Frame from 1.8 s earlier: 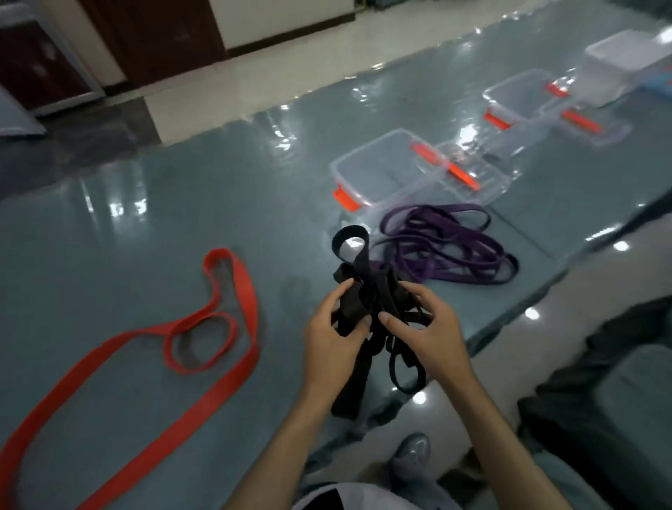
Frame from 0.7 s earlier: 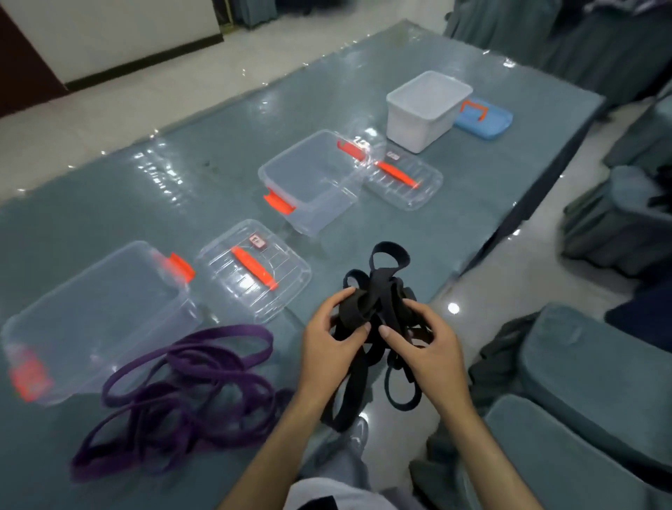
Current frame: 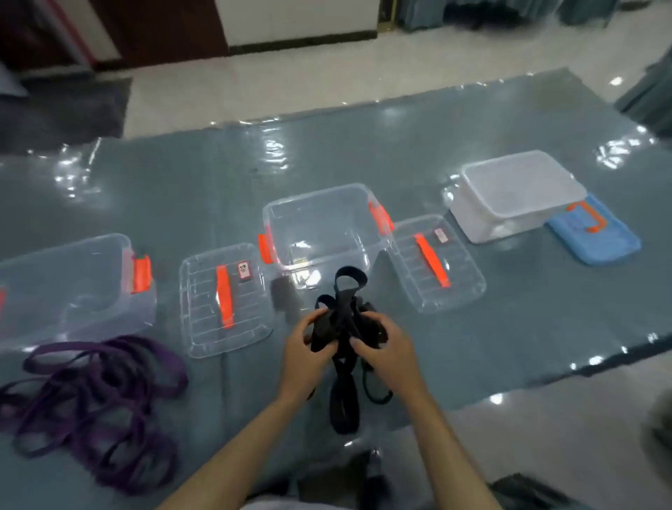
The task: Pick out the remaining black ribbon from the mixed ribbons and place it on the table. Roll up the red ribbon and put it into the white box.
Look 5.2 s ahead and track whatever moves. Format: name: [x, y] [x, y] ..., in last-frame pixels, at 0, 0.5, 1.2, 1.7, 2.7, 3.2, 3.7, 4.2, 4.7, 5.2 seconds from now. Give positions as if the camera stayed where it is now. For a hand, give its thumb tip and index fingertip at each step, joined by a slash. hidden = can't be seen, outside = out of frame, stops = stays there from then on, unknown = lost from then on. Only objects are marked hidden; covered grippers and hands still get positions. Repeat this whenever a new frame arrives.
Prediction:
bundle of black ribbon: [345, 331] [354, 338] [370, 331] stops
left hand: [338, 342]/[329, 311] [340, 354]/[311, 317] [247, 378]/[237, 364] [64, 433]/[65, 416] outside outside outside outside outside outside
right hand: [352, 342]/[358, 319] [387, 347]/[384, 328] [307, 346]/[305, 340] [131, 410]/[140, 400] outside outside outside outside outside outside

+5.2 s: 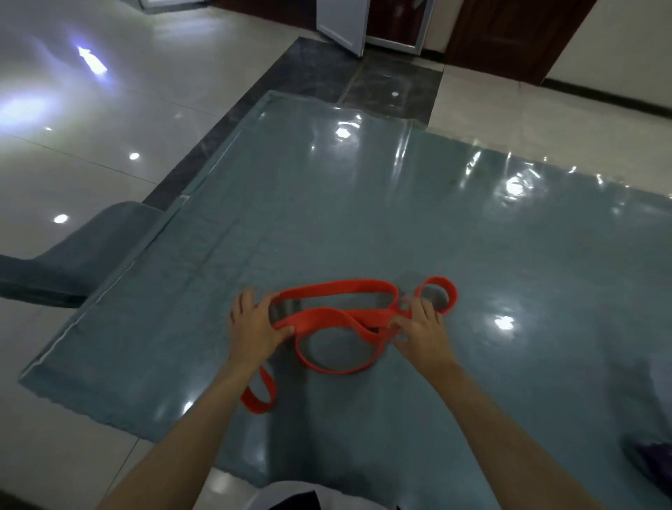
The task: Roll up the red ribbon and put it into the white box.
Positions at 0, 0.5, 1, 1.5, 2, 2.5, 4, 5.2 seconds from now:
red ribbon: [338, 321] [337, 337] [338, 335] [344, 340] [432, 367] [596, 504] outside outside
left hand: [294, 331]/[276, 298] [311, 343]/[303, 319] [303, 338]/[292, 325] [312, 352]/[300, 345] [410, 373]/[408, 362] [588, 490]/[577, 459] outside outside
right hand: [400, 351]/[394, 332] [377, 327]/[378, 280] [379, 327]/[383, 315] [384, 355]/[391, 347] [473, 380]/[474, 384] outside outside outside

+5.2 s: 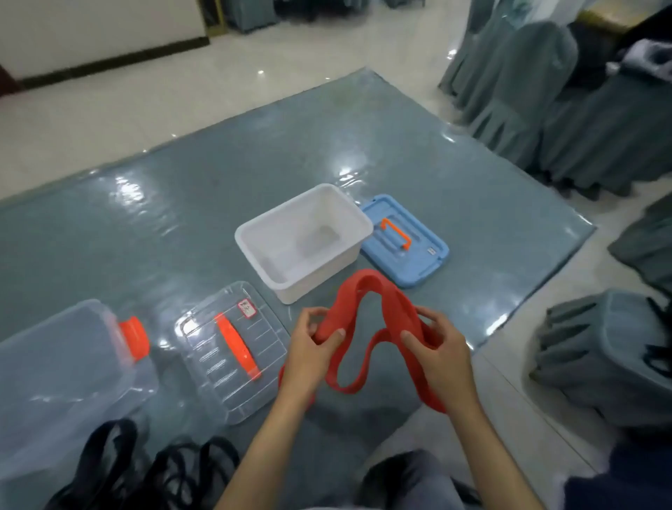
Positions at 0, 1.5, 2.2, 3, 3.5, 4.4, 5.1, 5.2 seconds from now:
red ribbon: [370, 321] [371, 293] [361, 294] [345, 288] [372, 295] [347, 253] [349, 251] [352, 249]
left hand: [340, 332]/[331, 315] [387, 326]/[370, 288] [349, 259]/[334, 226] [355, 265]/[333, 248] [333, 252]/[306, 239] [353, 232]/[329, 216] [361, 242]/[332, 216] [359, 235]/[337, 214]
right hand: [404, 336]/[411, 311] [424, 319]/[386, 283] [416, 188]/[331, 200] [346, 256]/[320, 229] [349, 209]/[367, 194] [344, 228]/[341, 205] [351, 210]/[349, 196] [352, 209]/[351, 195]

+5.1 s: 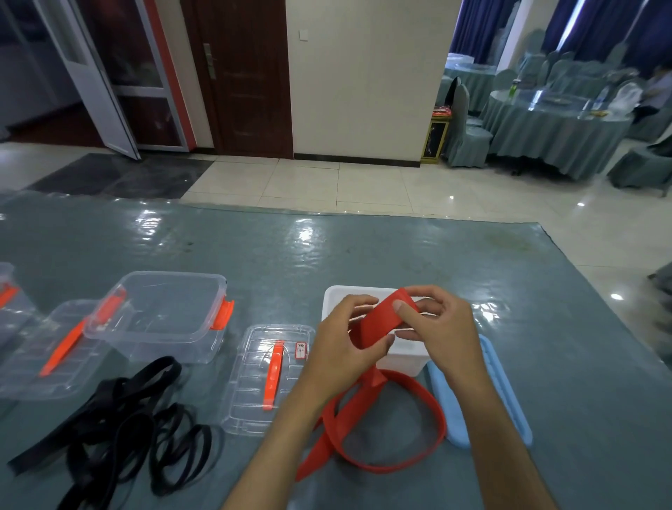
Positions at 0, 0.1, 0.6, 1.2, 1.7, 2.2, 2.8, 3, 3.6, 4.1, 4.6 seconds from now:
red ribbon: [376, 336] [378, 335] [376, 338] [375, 328] [370, 321] [367, 310] [375, 300] [371, 298] [371, 295] [386, 296] [390, 296]
left hand: [390, 336]/[378, 301] [391, 329]/[381, 301] [388, 339]/[383, 306] [384, 324]/[376, 296] [388, 321]/[377, 294] [379, 306]/[371, 281] [385, 301]/[369, 270] [384, 297]/[367, 276] [384, 288]/[369, 274] [385, 294]/[375, 278] [393, 305]/[379, 297]
right hand: [397, 306]/[400, 294] [397, 305]/[401, 293] [391, 310]/[396, 305] [402, 296]/[407, 296] [395, 293]/[390, 313] [395, 286]/[384, 274] [395, 293]/[398, 280] [392, 305]/[402, 291] [382, 297]/[399, 284] [404, 295]/[407, 274] [408, 300]/[409, 285]

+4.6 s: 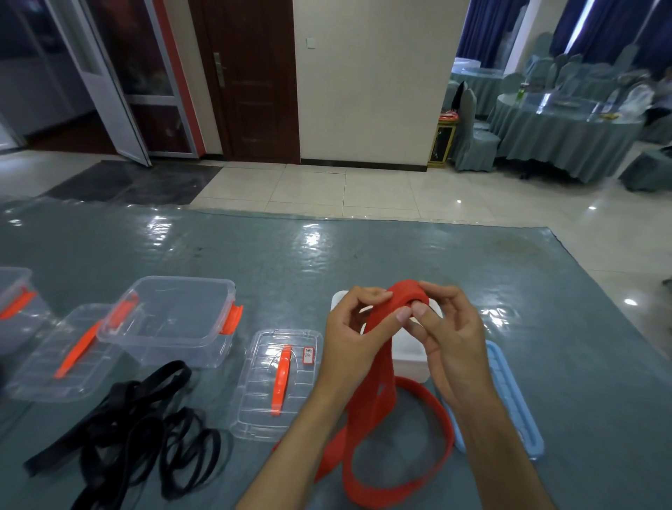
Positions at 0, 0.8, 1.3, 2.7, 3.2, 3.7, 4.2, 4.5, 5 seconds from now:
red ribbon: [399, 303] [392, 297] [399, 279] [476, 147] [463, 188] [411, 224] [435, 238] [447, 238] [467, 181]
left hand: [402, 311]/[388, 304] [387, 300]/[375, 296] [398, 280]/[386, 258] [473, 157]/[455, 135] [454, 186]/[431, 176] [397, 224]/[390, 211] [423, 228]/[414, 214] [436, 238]/[425, 216] [447, 157]/[442, 134]
right hand: [417, 307]/[418, 292] [396, 314]/[414, 293] [408, 284]/[424, 252] [510, 129]/[489, 134] [487, 192]/[494, 161] [422, 219]/[433, 206] [438, 245]/[459, 210] [456, 241]/[477, 228] [478, 182]/[492, 178]

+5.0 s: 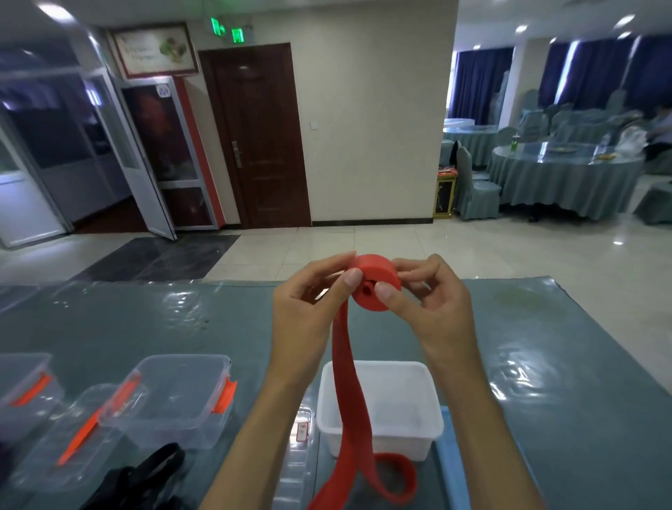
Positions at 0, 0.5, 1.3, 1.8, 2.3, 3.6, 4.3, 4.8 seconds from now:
red ribbon: [373, 283] [390, 268] [387, 273] [373, 279] [380, 301] [390, 299] [391, 293] [390, 323]
left hand: [351, 267]/[350, 246] [378, 252]/[365, 228] [376, 274]/[365, 240] [360, 263]/[350, 234] [370, 283]/[355, 262] [384, 279]/[357, 233] [379, 293]/[371, 255] [377, 302]/[373, 282]
right hand: [378, 285]/[398, 277] [398, 275]/[420, 267] [401, 266]/[406, 248] [382, 282]/[396, 273] [386, 295]/[402, 271] [403, 291]/[421, 271] [402, 287]/[417, 264] [400, 309]/[414, 285]

